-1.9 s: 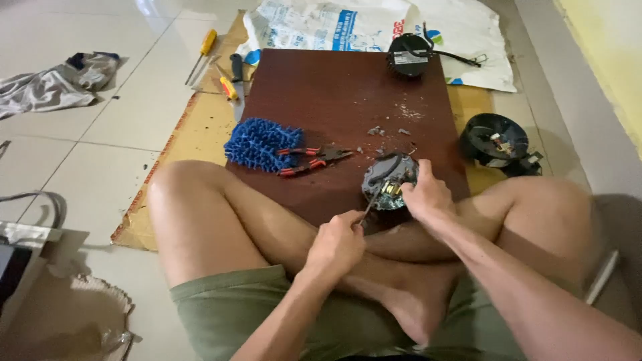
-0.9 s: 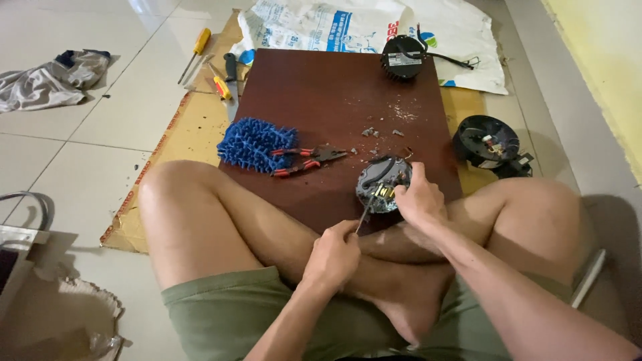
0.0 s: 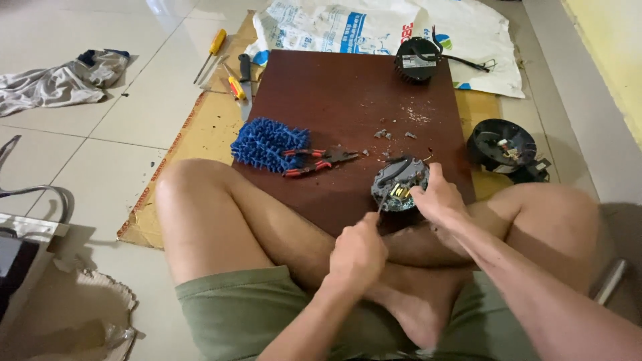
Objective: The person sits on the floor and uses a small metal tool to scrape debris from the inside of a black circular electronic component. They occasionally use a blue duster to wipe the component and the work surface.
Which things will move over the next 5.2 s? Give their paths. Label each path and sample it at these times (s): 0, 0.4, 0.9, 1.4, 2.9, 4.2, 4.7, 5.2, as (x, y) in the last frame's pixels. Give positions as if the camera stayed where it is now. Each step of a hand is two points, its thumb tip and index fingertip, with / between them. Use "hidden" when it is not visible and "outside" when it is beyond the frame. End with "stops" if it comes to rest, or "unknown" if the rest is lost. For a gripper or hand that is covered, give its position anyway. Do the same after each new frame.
open black circular electronic component: (399, 185) (403, 182) (411, 182) (414, 184) (411, 180) (446, 167) (441, 170) (451, 164)
thin flathead screwdriver: (379, 209) (386, 211) (384, 200) (389, 199) (391, 201) (364, 201) (354, 207) (314, 137)
left hand: (373, 237)/(374, 220) (380, 221)/(384, 212) (362, 225)/(377, 205) (380, 216)/(388, 203) (376, 214)/(379, 220) (347, 197)/(354, 197) (338, 209)/(341, 209) (308, 156)/(314, 154)
right hand: (418, 190)/(429, 168) (422, 188)/(436, 169) (428, 183)/(435, 165) (434, 183)/(438, 165) (415, 187)/(431, 160) (459, 172)/(475, 170) (455, 170)/(472, 167) (468, 163)/(486, 152)

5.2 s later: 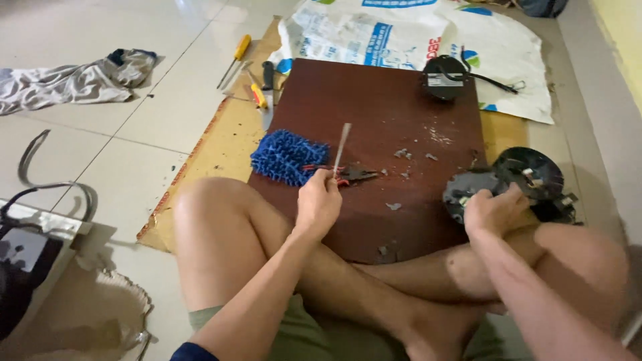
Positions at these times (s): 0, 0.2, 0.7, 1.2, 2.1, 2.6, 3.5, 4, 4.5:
thin flathead screwdriver: (338, 160) (306, 157) (294, 159) (304, 161) (365, 169) (346, 163) (313, 151) (325, 156) (329, 158)
blue chenille duster: (288, 157) (288, 157) (282, 157) (408, 94) (404, 188) (372, 239) (396, 128) (386, 176) (402, 210)
red and black pliers: (347, 176) (347, 176) (347, 176) (347, 176) (343, 170) (320, 187) (321, 186) (293, 174) (293, 174)
left hand: (330, 179)/(336, 177) (309, 172)/(316, 173) (299, 172)/(304, 170) (308, 174)/(312, 173) (344, 183)/(358, 168) (324, 189)/(312, 177) (324, 170)/(315, 170) (329, 176)/(323, 177) (335, 177)/(333, 179)
right hand: (493, 196)/(512, 186) (400, 169)/(397, 151) (301, 147)/(302, 148) (437, 102)/(429, 102) (426, 183)/(427, 182) (400, 228)/(410, 213) (390, 155)/(400, 136) (398, 179)/(410, 162) (405, 211)/(409, 205)

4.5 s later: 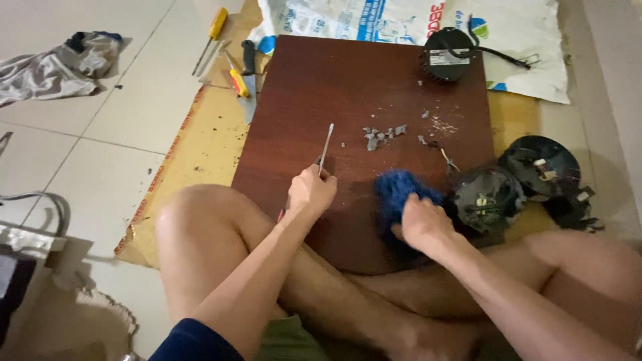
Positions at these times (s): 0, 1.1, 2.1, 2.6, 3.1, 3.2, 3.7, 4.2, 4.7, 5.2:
open black circular electronic component: (485, 199) (485, 199) (461, 191) (437, 220) (431, 218) (436, 218) (426, 230) (426, 230) (441, 217) (438, 225)
thin flathead screwdriver: (323, 157) (301, 161) (349, 195) (388, 271) (396, 284) (397, 286) (390, 277) (393, 269) (419, 261) (405, 267)
blue chenille duster: (404, 206) (267, 116) stops
left hand: (330, 179)/(329, 180) (311, 182)/(302, 176) (341, 219)/(344, 198) (375, 286)/(385, 271) (373, 296)/(385, 282) (373, 300)/(384, 283) (369, 294)/(380, 280) (377, 279)/(376, 276) (398, 287)/(400, 287) (388, 285)/(396, 285)
right hand: (409, 215)/(413, 207) (382, 175)/(377, 184) (464, 194)/(493, 187) (466, 209)/(477, 202) (424, 214)/(469, 197) (439, 221)/(469, 194) (425, 234)/(452, 202) (431, 230)/(457, 196) (447, 220)/(473, 188) (446, 229)/(474, 196)

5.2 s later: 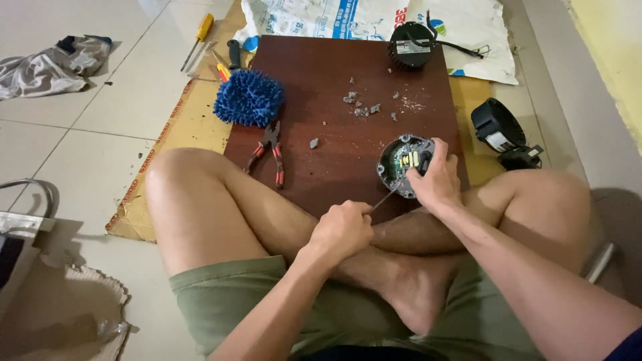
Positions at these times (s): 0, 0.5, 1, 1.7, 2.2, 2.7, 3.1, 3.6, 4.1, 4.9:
open black circular electronic component: (405, 165) (403, 169) (407, 167) (404, 167) (403, 169) (408, 165) (400, 177) (409, 169) (399, 179) (404, 173)
thin flathead screwdriver: (379, 203) (392, 189) (390, 193) (385, 191) (372, 198) (376, 197) (378, 196) (381, 194) (380, 196) (379, 199)
left hand: (365, 218)/(373, 222) (383, 211)/(386, 213) (389, 222)/(386, 210) (377, 214)/(380, 218) (351, 209)/(357, 210) (383, 202)/(387, 211) (364, 195)/(372, 200) (379, 227)/(379, 211) (358, 205)/(362, 202) (372, 226)/(374, 222)
right hand: (413, 172)/(434, 141) (412, 170)/(430, 146) (413, 170)/(437, 152) (407, 175)/(431, 143) (402, 178)/(430, 152) (401, 163)/(425, 153) (395, 150)/(413, 154) (419, 147)/(436, 159) (399, 155)/(416, 160) (412, 157)/(424, 163)

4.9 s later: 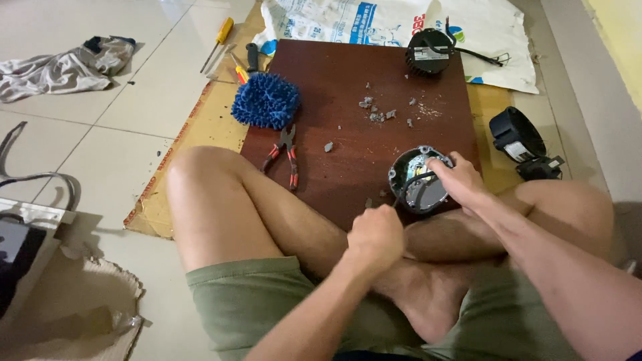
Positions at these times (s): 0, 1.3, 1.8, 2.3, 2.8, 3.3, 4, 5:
thin flathead screwdriver: (394, 205) (384, 198) (388, 194) (392, 190) (389, 198) (385, 206) (377, 207) (385, 202)
left hand: (386, 231)/(388, 227) (372, 217)/(372, 213) (390, 206)/(397, 211) (392, 219)/(397, 203) (370, 215)/(371, 214) (378, 224)/(384, 216) (364, 221)/(373, 217) (366, 222)/(373, 231)
right hand: (429, 163)/(441, 170) (419, 162)/(435, 159) (412, 160)/(430, 158) (424, 154)/(439, 159) (421, 165)/(429, 165) (425, 160)/(434, 164) (421, 172)/(436, 168) (421, 186)/(432, 163)

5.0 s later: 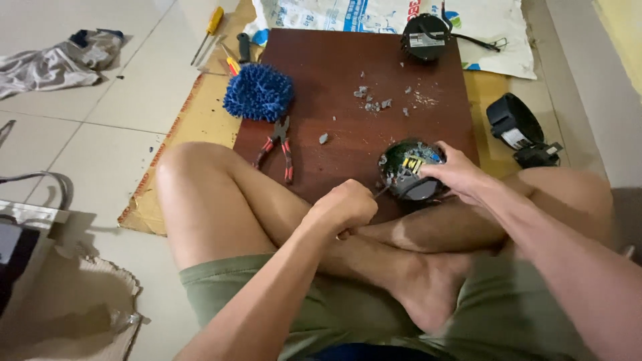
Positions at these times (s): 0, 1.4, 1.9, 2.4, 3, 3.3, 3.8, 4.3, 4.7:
open black circular electronic component: (411, 170) (426, 161) (418, 163) (418, 164) (426, 161) (422, 149) (437, 148) (456, 146) (460, 145)
thin flathead screwdriver: (380, 194) (394, 185) (387, 190) (387, 196) (392, 189) (390, 188) (385, 194) (361, 182) (361, 198)
left hand: (361, 214)/(368, 223) (388, 214)/(386, 193) (385, 204)/(387, 194) (387, 217)/(392, 205) (388, 202)/(391, 190) (385, 202)/(387, 193) (370, 206)/(380, 203) (338, 184)/(344, 179) (325, 191)/(331, 185)
right hand: (417, 176)/(428, 153) (426, 166)/(443, 149) (419, 164)/(438, 154) (423, 165)/(443, 153) (433, 168)/(450, 144) (434, 172)/(439, 140) (444, 164)/(460, 141) (460, 152)/(494, 147) (464, 149)/(501, 148)

